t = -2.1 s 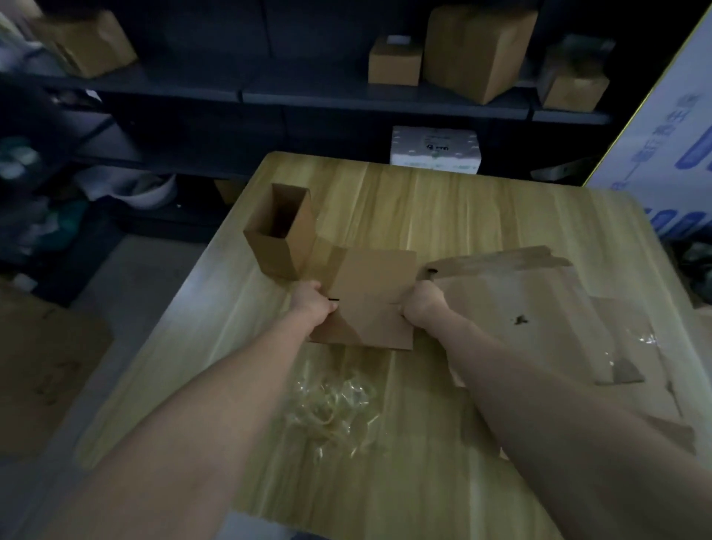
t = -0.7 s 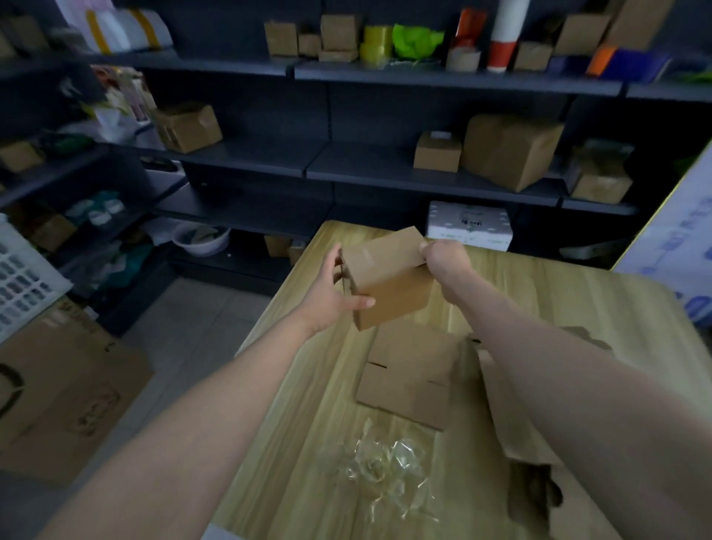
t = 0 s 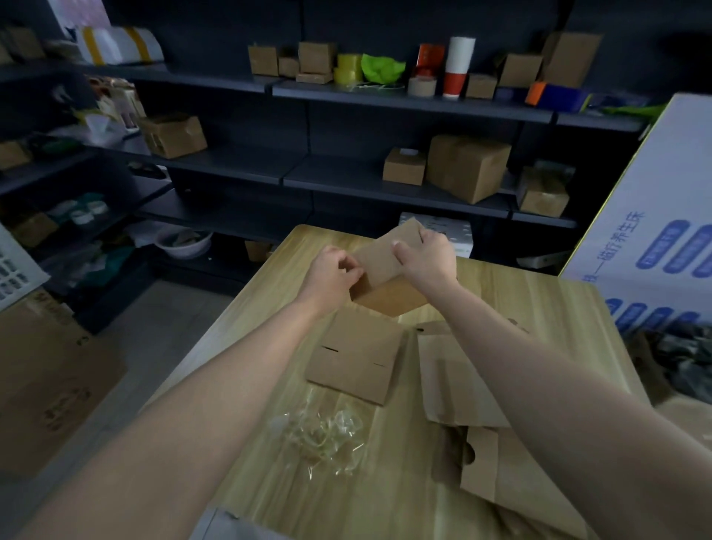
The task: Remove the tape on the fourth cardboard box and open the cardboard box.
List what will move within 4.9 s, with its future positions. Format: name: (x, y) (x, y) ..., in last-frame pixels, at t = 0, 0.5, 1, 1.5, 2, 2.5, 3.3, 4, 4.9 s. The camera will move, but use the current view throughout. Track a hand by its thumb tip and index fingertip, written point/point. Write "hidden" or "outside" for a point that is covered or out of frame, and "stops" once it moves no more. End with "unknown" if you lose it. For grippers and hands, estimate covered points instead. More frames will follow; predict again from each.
small brown cardboard box: (389, 271) (396, 288) (365, 284) (357, 292) (368, 298) (383, 308) (365, 356) (352, 344) (360, 331)
strip of clear tape: (362, 263) (345, 260) (340, 268) (341, 273) (313, 276) (271, 322) (322, 433) (289, 424) hidden
left hand: (362, 266)/(359, 272) (328, 259)/(337, 256) (317, 264)/(325, 262) (332, 271)/(337, 268) (263, 275)/(273, 262) (285, 313)/(283, 310) (318, 436)/(326, 435) (287, 420)/(284, 405) (344, 296)/(332, 308)
right hand: (397, 236)/(406, 236) (422, 255)/(436, 274) (378, 296)/(383, 249) (342, 319)/(369, 251) (376, 330)/(382, 271) (395, 336)/(411, 282) (383, 385)/(391, 327) (362, 372)/(374, 316) (368, 315)/(373, 303)

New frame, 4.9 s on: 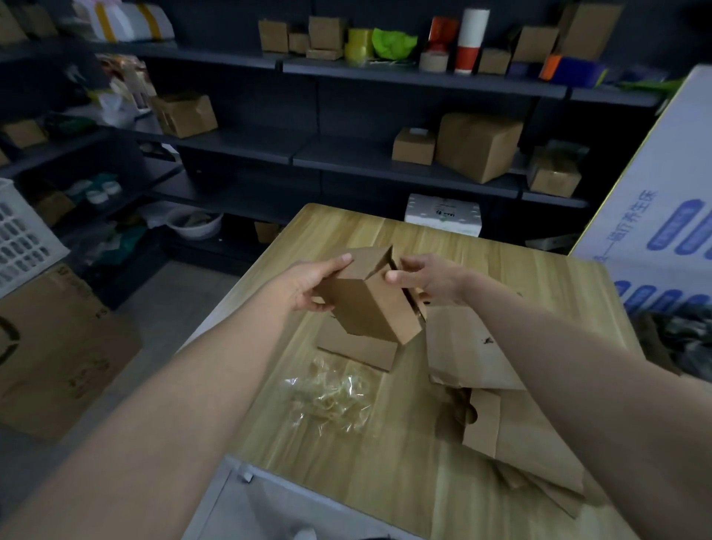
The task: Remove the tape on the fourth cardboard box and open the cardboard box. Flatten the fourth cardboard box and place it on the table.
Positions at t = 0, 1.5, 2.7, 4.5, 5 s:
small brown cardboard box: (369, 295) (405, 303) (378, 263) (333, 304) (333, 304)
left hand: (355, 259)/(343, 273) (380, 273)/(377, 283) (328, 230)/(333, 231) (314, 300)/(300, 294) (454, 326)/(440, 339)
right hand: (378, 275)/(383, 267) (394, 245)/(401, 262) (399, 249)/(404, 246) (369, 302)/(369, 303) (525, 334)/(553, 334)

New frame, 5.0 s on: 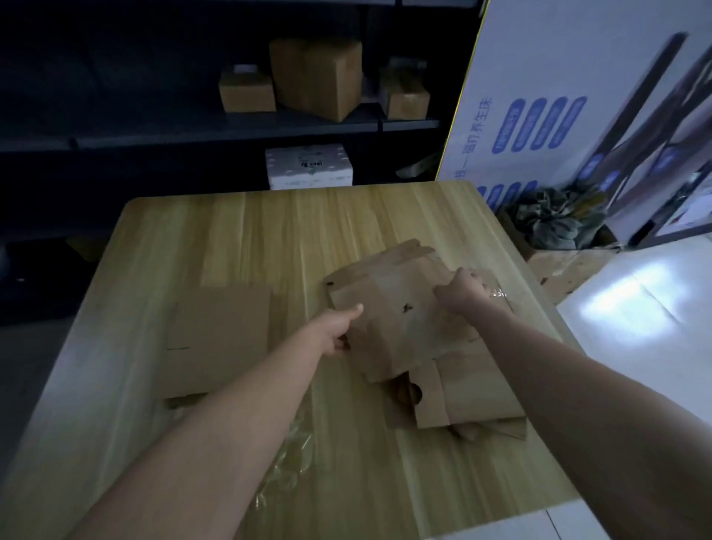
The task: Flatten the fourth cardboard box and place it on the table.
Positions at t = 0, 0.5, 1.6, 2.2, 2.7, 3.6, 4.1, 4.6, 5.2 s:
stack of large taped flattened boxes: (403, 312) (413, 306) (456, 358) (410, 209) (358, 309) (346, 332) (318, 302) stops
flattened brown cardboard box: hidden hidden hidden (464, 360) (464, 360) (465, 347) (404, 338) (348, 330) (340, 308)
flattened cardboard box with corner print: hidden hidden hidden (562, 434) (562, 434) (562, 434) (562, 434) (562, 434) (481, 351)
left hand: (368, 307)/(357, 322) (370, 292)/(337, 292) (417, 331)/(397, 338) (297, 216)/(342, 233) (297, 327)/(292, 297) (342, 340)/(308, 311) (290, 305)/(292, 317) (312, 344)/(285, 338) (374, 311)/(369, 297)
right hand: (439, 289)/(460, 276) (470, 301)/(477, 300) (492, 339)/(494, 334) (470, 228)/(471, 204) (429, 282)/(421, 266) (493, 338)/(499, 338) unknown

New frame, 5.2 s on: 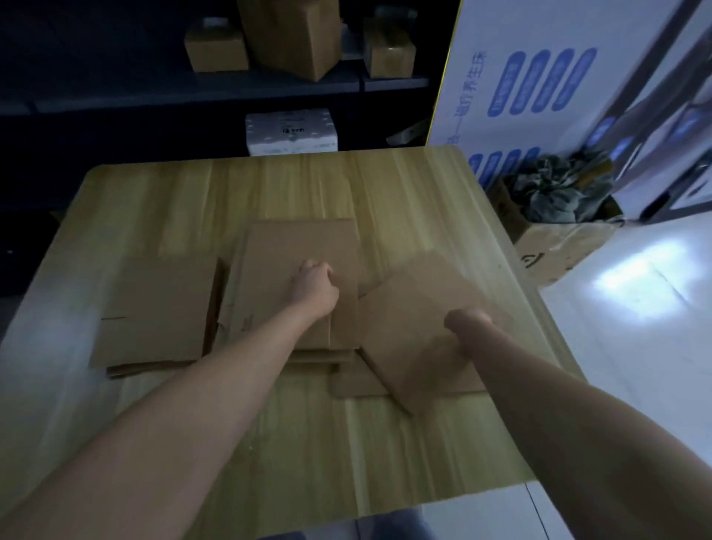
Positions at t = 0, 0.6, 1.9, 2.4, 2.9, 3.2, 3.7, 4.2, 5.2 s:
flattened cardboard box with corner print: (423, 328) (493, 267) (317, 299) (363, 298) (475, 288) (436, 283) (380, 300) (421, 296) (461, 277)
plain flattened cardboard box: (358, 381) (358, 381) (432, 340) (470, 296) (522, 267) (497, 294) (446, 307) (487, 331) hidden
knife with blue handle: (510, 360) (510, 360) (510, 360) (510, 360) (510, 360) (510, 360) (461, 298) hidden hidden
left hand: (329, 285)/(326, 270) (317, 294)/(311, 277) (293, 286)/(276, 281) (315, 285)/(295, 280) (395, 284)/(399, 286) (367, 273)/(365, 273) (320, 293)/(319, 291) (365, 278)/(358, 271) (401, 267)/(388, 248)
right hand: (446, 322)/(457, 326) (508, 247)/(511, 245) (447, 331)/(464, 326) (481, 272)/(486, 273) (506, 299)/(505, 296) (492, 324)/(485, 316) (454, 302)/(460, 300) (446, 235)/(437, 251) (495, 243)/(499, 223)

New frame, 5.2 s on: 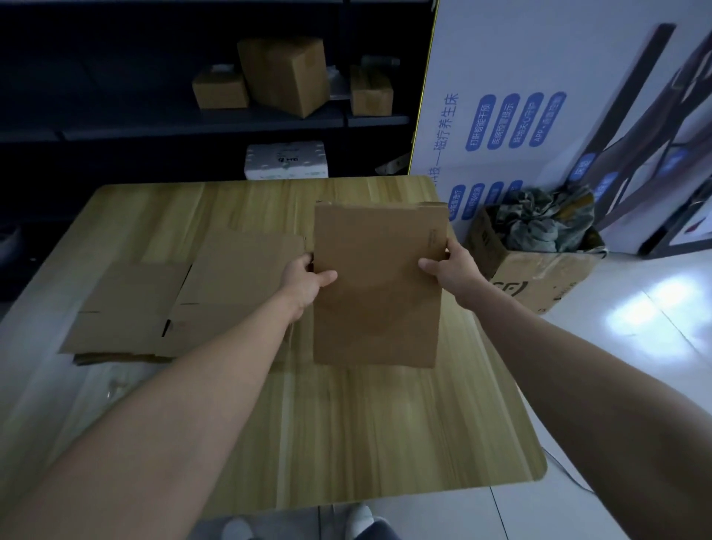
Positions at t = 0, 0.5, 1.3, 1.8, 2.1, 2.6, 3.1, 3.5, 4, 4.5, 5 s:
stack of large taped flattened boxes: (236, 287) (236, 287) (236, 287) (234, 298) (239, 289) (241, 278) (199, 268) (159, 269) (94, 324) (242, 344) (260, 350)
flattened cardboard box with corner print: (378, 285) (371, 351) (370, 354) (370, 354) (370, 354) (370, 354) (370, 354) (370, 354) (370, 354) (383, 348) (375, 352)
left hand: (336, 276)/(329, 260) (332, 334)/(317, 318) (228, 293)/(226, 284) (198, 311)/(195, 311) (202, 307)/(201, 309) (205, 291)/(203, 290) (159, 277)/(157, 278) (117, 272)/(114, 274) (42, 324)/(38, 332) (203, 334)/(196, 335) (223, 340)/(210, 340)
right hand: (419, 258)/(429, 241) (404, 315)/(418, 316) (326, 280)/(337, 272) (260, 295)/(280, 300) (265, 286)/(287, 295) (272, 272)/(294, 272) (235, 262)/(261, 255) (206, 257)/(231, 254) (206, 273)/(214, 281) (379, 339)/(413, 329) (373, 345)/(395, 347)

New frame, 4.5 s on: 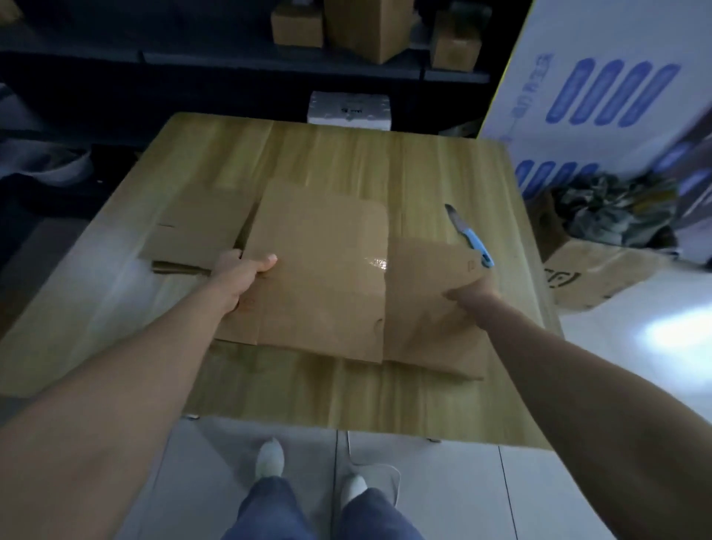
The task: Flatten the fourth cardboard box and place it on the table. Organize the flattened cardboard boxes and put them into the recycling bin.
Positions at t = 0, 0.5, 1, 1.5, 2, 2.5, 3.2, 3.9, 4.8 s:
stack of large taped flattened boxes: (314, 273) (323, 283) (329, 248) (34, 161) outside outside outside outside outside
flattened cardboard box with corner print: (434, 306) (429, 307) (443, 262) (237, 118) outside outside outside outside outside
left hand: (278, 257)/(268, 259) (293, 268)/(278, 268) (290, 235)/(280, 235) outside outside unknown
right hand: (436, 295)/(466, 293) (432, 299)/(450, 306) (448, 241)/(464, 242) (245, 73)/(274, 69) outside outside outside outside outside

